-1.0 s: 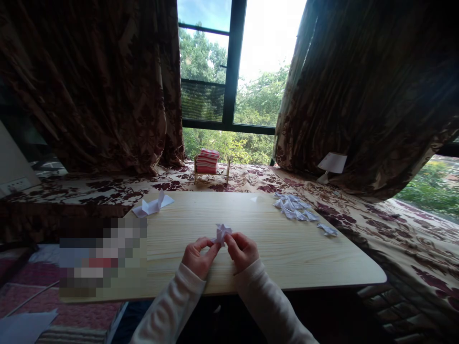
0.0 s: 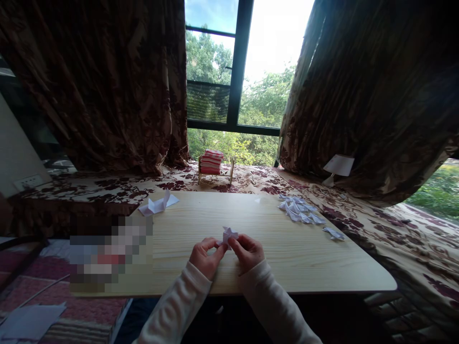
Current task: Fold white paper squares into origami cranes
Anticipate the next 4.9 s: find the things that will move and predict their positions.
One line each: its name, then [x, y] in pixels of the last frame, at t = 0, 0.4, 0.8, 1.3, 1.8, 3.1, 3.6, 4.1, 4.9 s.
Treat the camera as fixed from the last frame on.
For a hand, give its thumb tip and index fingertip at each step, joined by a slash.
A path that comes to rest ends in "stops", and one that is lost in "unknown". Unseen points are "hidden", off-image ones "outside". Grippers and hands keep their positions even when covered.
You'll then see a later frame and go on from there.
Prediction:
small folded white origami piece: [229, 236] [230, 237] [227, 238] [227, 237] [231, 239] [232, 243] [226, 245] [229, 247] [231, 247]
left hand: [228, 245]/[226, 252] [228, 246]/[228, 253] [228, 246]/[228, 253] [227, 244]/[229, 250] [229, 245]/[231, 251] [228, 245]/[229, 247] [221, 240]/[221, 241] [224, 243]/[224, 241] [227, 245]/[226, 245]
right hand: [229, 239]/[229, 244] [230, 240]/[231, 248] [227, 241]/[229, 249] [242, 234]/[235, 237] [240, 235]/[235, 236] [239, 237]/[236, 236] [232, 241]/[230, 243] [234, 241]/[231, 237] [235, 239]/[235, 243]

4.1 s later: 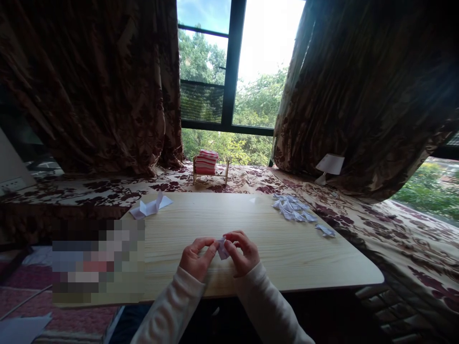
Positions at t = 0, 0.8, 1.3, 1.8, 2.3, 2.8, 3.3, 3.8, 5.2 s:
small folded white origami piece: [222, 248] [225, 248] [223, 254] [224, 252] [225, 260] [222, 252] [235, 223] [223, 207] [223, 198]
left hand: [218, 244]/[218, 243] [221, 247]/[220, 247] [219, 247]/[219, 255] [221, 247]/[221, 250] [225, 252]/[226, 256] [218, 246]/[218, 253] [214, 216]/[217, 217] [213, 202]/[217, 211] [220, 199]/[222, 204]
right hand: [228, 242]/[225, 238] [229, 239]/[229, 244] [224, 244]/[223, 249] [226, 241]/[225, 248] [223, 247]/[223, 254] [228, 237]/[224, 245] [240, 214]/[237, 219] [228, 199]/[226, 204] [231, 198]/[226, 206]

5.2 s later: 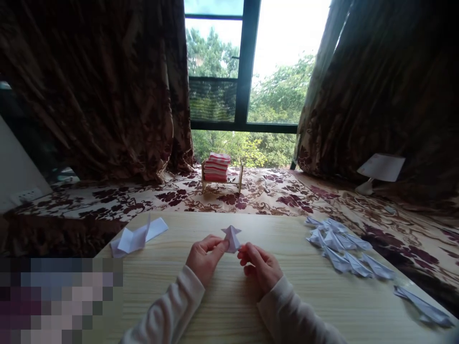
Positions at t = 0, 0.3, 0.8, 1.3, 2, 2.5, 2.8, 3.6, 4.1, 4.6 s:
small folded white origami piece: [232, 239] [234, 247] [233, 253] [233, 255] [242, 269] [244, 271] [240, 267] [238, 262] [236, 267] [237, 261]
left hand: [227, 243]/[231, 249] [232, 248]/[233, 265] [233, 256]/[235, 271] [235, 258]/[236, 269] [242, 272]/[243, 285] [245, 271]/[244, 277] [240, 262]/[240, 272] [237, 259]/[238, 263] [234, 258]/[236, 267] [230, 251]/[235, 257]
right hand: [245, 243]/[237, 251] [245, 245]/[239, 260] [239, 250]/[239, 266] [239, 253]/[236, 265] [241, 254]/[239, 260] [242, 253]/[246, 266] [244, 247]/[240, 252] [242, 253]/[242, 262] [240, 257]/[240, 268] [242, 251]/[241, 263]

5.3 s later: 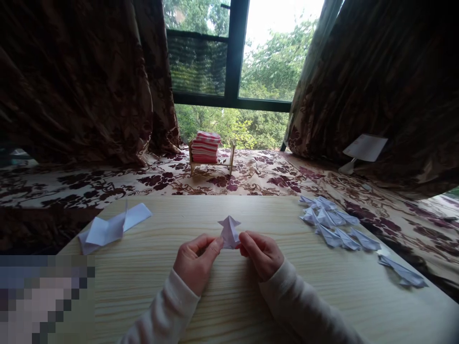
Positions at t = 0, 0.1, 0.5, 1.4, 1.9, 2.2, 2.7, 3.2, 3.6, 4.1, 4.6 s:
small folded white origami piece: [229, 233] [229, 233] [230, 237] [226, 238] [229, 233] [227, 233] [222, 247] [220, 243] [217, 239] [220, 243] [237, 236]
left hand: [224, 241]/[224, 253] [225, 241]/[226, 252] [226, 243]/[230, 254] [226, 244]/[230, 257] [221, 237]/[222, 253] [221, 237]/[222, 253] [216, 232]/[218, 242] [214, 233]/[212, 249] [209, 230]/[212, 244] [214, 233]/[216, 248] [207, 229]/[212, 235]
right hand: [242, 233]/[239, 252] [239, 237]/[237, 255] [235, 242]/[235, 258] [230, 249]/[238, 261] [232, 243]/[238, 257] [245, 230]/[240, 248] [232, 244]/[236, 260] [239, 236]/[235, 253] [238, 245]/[233, 244] [235, 251]/[226, 250] [252, 247]/[247, 249]

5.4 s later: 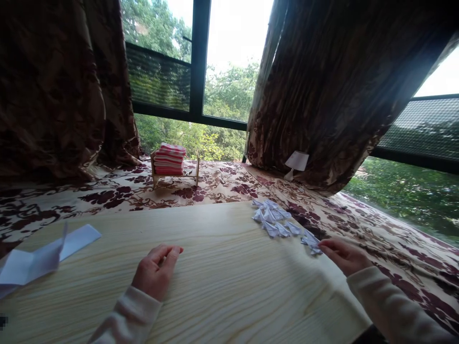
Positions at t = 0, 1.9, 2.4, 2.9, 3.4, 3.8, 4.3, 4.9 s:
creased white paper sheet: [30, 265] outside [111, 269] [180, 270] [184, 259] [191, 258] [192, 261] [189, 268]
right hand: [320, 246]/[318, 246] [27, 278]/[27, 266] [138, 250]/[137, 253] [193, 260]/[190, 257] [200, 239]/[199, 225] [198, 242]/[195, 238] [196, 256]/[189, 251] [194, 247]/[193, 252]

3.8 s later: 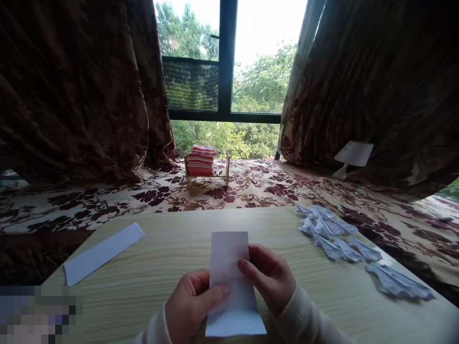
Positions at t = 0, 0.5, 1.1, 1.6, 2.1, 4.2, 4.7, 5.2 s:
creased white paper sheet: [232, 284] [233, 288] [229, 294] [224, 279] [225, 262] hidden hidden [224, 292]
left hand: [235, 284]/[240, 280] [225, 270]/[232, 274] [226, 270]/[229, 274] [223, 270]/[225, 268] [220, 265]/[227, 277] unknown
right hand: [240, 263]/[235, 255] [237, 279]/[228, 271] [234, 267]/[232, 269] [236, 263]/[233, 267] [236, 270]/[233, 272] unknown

